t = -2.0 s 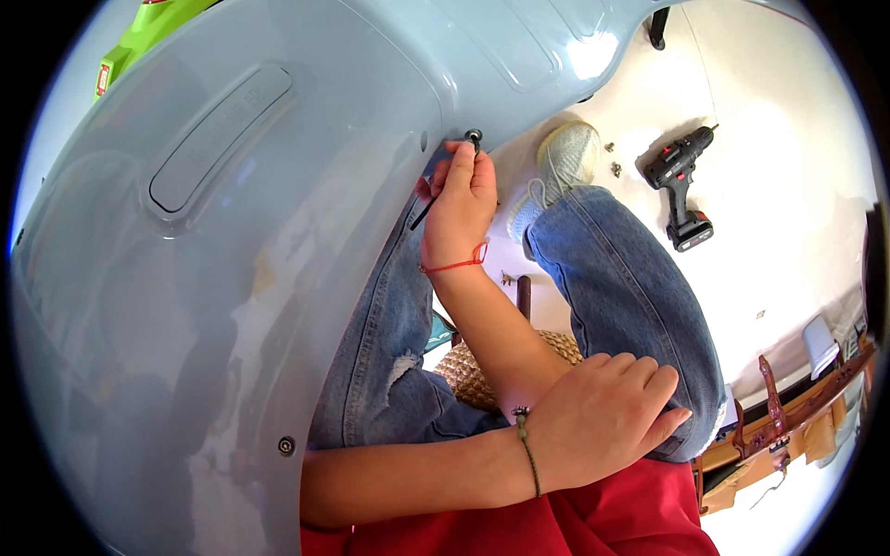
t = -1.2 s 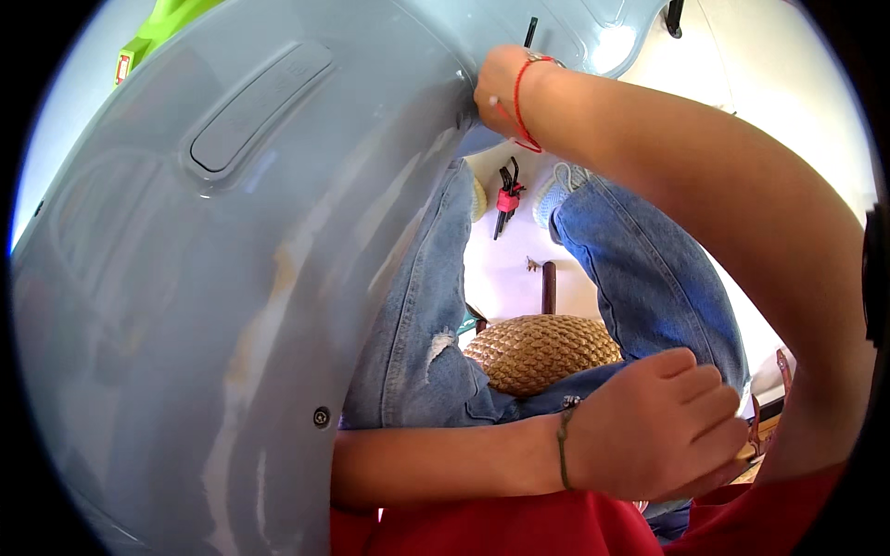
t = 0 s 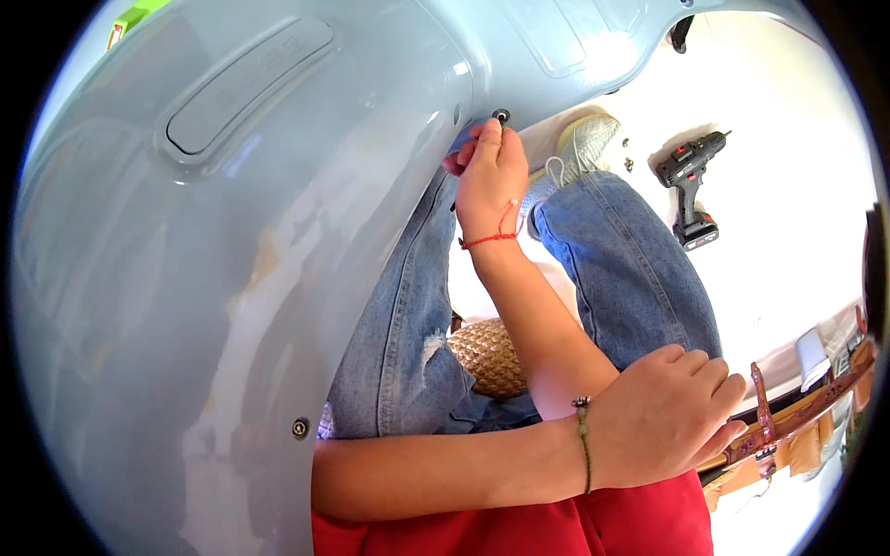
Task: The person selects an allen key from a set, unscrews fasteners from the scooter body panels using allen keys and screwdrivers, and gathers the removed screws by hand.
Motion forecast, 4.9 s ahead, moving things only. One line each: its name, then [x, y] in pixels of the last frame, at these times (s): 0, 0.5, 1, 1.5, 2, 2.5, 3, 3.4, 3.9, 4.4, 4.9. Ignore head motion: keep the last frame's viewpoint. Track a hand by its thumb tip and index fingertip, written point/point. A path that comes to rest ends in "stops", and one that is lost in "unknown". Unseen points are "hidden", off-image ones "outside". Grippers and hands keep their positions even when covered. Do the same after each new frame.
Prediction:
black L-shaped allen key: [480, 142] [514, 29] [586, 156] [524, 149] [522, 145] [505, 135] [501, 137] [517, 138] [508, 159] [513, 150] [525, 141]
left hand: [728, 428]/[721, 403] [739, 443]/[731, 412] [740, 460]/[734, 439] [741, 424]/[731, 406] [728, 394]/[739, 360] [551, 206]/[552, 151] [483, 201]/[476, 151] [506, 192]/[487, 199] [520, 186]/[549, 223] [513, 172]/[564, 169] [491, 139]/[522, 154]
right hand: [494, 123]/[470, 136] [532, 125]/[533, 120] [570, 150]/[559, 162] [521, 173]/[520, 163] [525, 169]/[525, 158] [497, 193]/[505, 161] [495, 194]/[486, 156] [515, 184]/[500, 149] [532, 207]/[538, 181] [527, 196]/[541, 184] [524, 212]/[514, 170]

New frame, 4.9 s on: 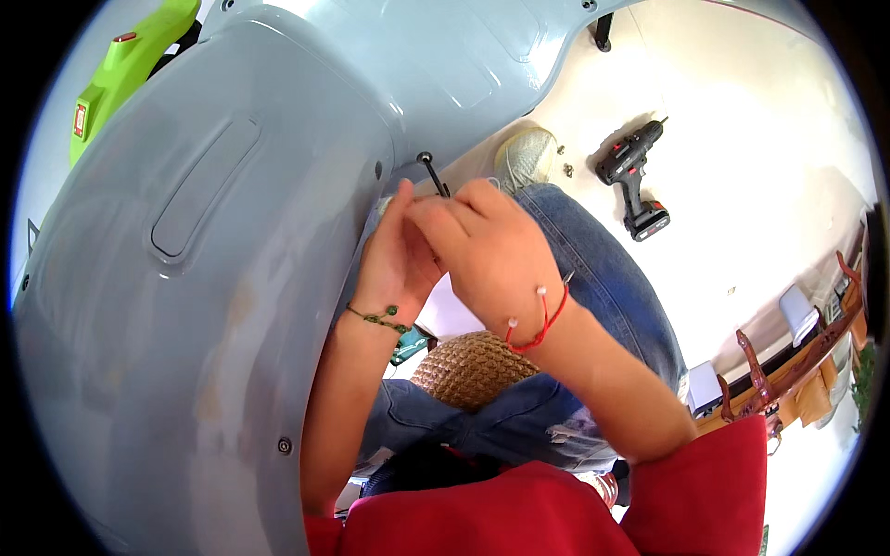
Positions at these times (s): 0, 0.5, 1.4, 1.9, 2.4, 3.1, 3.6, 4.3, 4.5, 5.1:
black L-shaped allen key: [439, 186] [431, 189] [416, 202] [432, 186] [438, 207] [431, 182] [432, 206] [420, 209] [427, 209] [424, 190]
left hand: [413, 187]/[442, 195] [420, 193]/[444, 200] [415, 188]/[435, 204] [428, 194]/[453, 206] [435, 192]/[466, 193] [428, 192]/[451, 202] [427, 192]/[448, 199] [426, 193]/[455, 196] [426, 187]/[466, 190] [430, 191]/[470, 201]
right hand: [442, 251]/[428, 218] [419, 249]/[433, 206] [452, 235]/[472, 236] [439, 226]/[446, 195] [430, 244]/[449, 250] [446, 252]/[430, 227] [431, 258]/[440, 232] [443, 241]/[457, 215] [430, 252]/[441, 224] [426, 255]/[430, 236]

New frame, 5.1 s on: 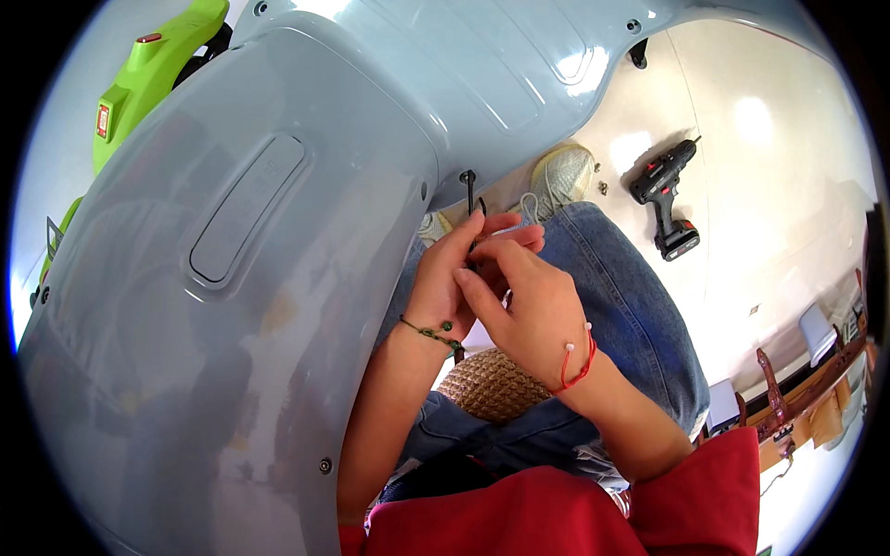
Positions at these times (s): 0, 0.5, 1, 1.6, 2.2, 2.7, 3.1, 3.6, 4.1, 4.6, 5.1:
black L-shaped allen key: [471, 211] [471, 217] [469, 218] [470, 217] [481, 211] [481, 219] [468, 230] [465, 232] [463, 233] [458, 233] [476, 261]
left hand: [477, 212]/[515, 222] [477, 218]/[515, 226] [475, 218]/[512, 229] [477, 217]/[514, 229] [471, 211]/[505, 228] [468, 204]/[494, 218] [466, 216]/[494, 214] [468, 212]/[497, 218] [465, 210]/[511, 218] [462, 203]/[509, 214] [472, 228]/[524, 254]
right hand: [473, 277]/[478, 258] [475, 279]/[480, 264] [475, 277]/[478, 259] [476, 276]/[480, 258] [495, 260]/[496, 242] [490, 276]/[478, 251] [514, 235]/[508, 206] [499, 193]/[494, 179] [474, 194]/[476, 176] stops

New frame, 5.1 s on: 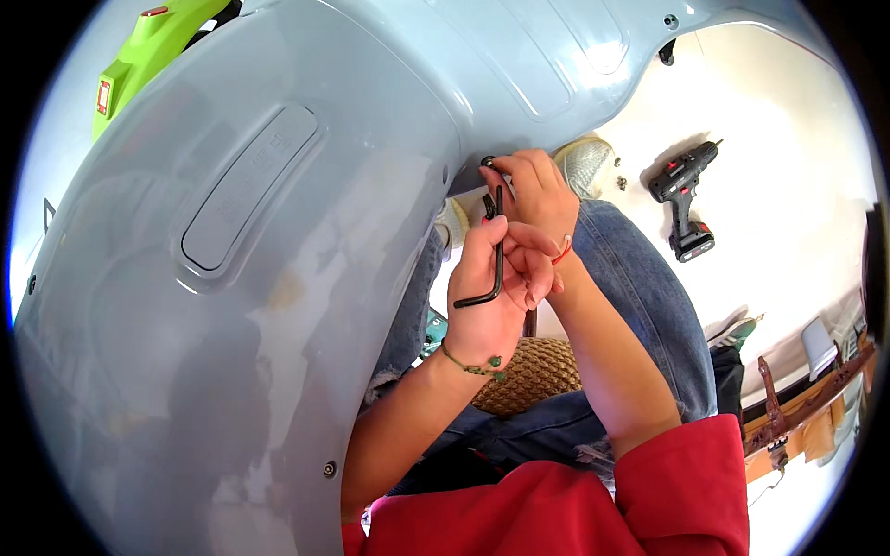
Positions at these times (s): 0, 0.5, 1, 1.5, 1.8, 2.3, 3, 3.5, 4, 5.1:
black L-shaped allen key: [499, 253] [509, 257] [520, 261] [524, 262] [526, 262] [531, 264] [515, 262] [515, 263] [494, 248] [504, 219]
right hand: [494, 178]/[502, 163] [490, 180]/[504, 168] [494, 175]/[500, 165] [505, 183]/[502, 172] [510, 183]/[505, 175] [507, 185]/[506, 177] [499, 180]/[503, 177] [493, 179]/[499, 180] [509, 165]/[512, 161] [515, 269]/[504, 249]

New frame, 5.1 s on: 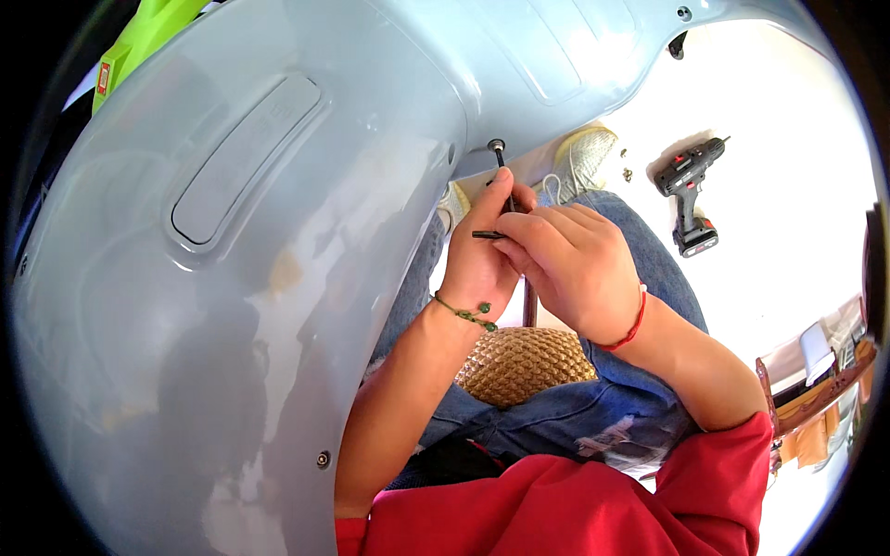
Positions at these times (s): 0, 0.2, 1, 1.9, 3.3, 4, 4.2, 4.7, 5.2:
black L-shaped allen key: [510, 203] [512, 198] [504, 173] [518, 193] [512, 196] [522, 195] stops
left hand: [501, 178]/[523, 208] [495, 173]/[515, 198] [503, 170]/[519, 185] [505, 171]/[528, 184] [499, 166]/[527, 170] [503, 167]/[530, 170] [500, 168]/[528, 168] [507, 169]/[521, 192] [514, 172]/[536, 188]
right hand: [520, 255]/[510, 233] [510, 247]/[509, 227] [529, 244]/[518, 234] [536, 234]/[524, 189] [548, 220]/[549, 193] [533, 255]/[517, 225] [541, 252]/[526, 228] [528, 242]/[543, 219] [545, 254]/[525, 227]

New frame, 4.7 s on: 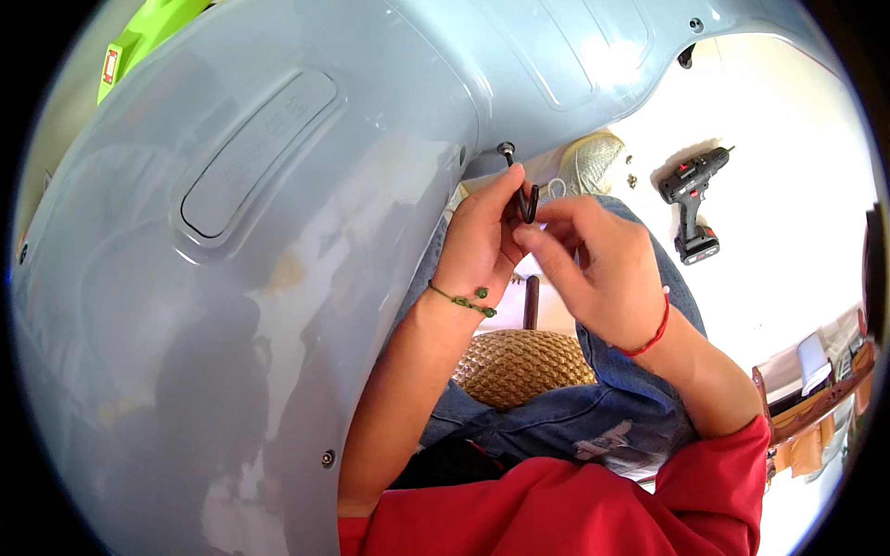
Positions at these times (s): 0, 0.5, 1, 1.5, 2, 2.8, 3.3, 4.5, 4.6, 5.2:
black L-shaped allen key: [523, 199] [528, 201] [521, 178] [511, 235] [519, 250] [524, 249] [568, 269] [658, 313] [691, 325] [626, 211]
small metal hex screw: [506, 147] [507, 148] [510, 148] [502, 149] hidden hidden [639, 196] hidden hidden hidden
left hand: [514, 172]/[528, 196] [521, 175]/[543, 193] [520, 185]/[551, 190] [508, 212]/[557, 214] [510, 221]/[559, 227] [516, 220]/[564, 233] [575, 256]/[599, 272] [598, 270]/[623, 261] [598, 274]/[623, 267] [578, 331]/[586, 316]
right hand: [534, 246]/[550, 224] [551, 258]/[532, 231] [564, 249]/[536, 224] [527, 168]/[523, 155] [521, 177]/[521, 170] [520, 177]/[516, 167] [637, 200]/[636, 194] [656, 342]/[655, 323] [691, 339]/[688, 316] [622, 231]/[627, 227]

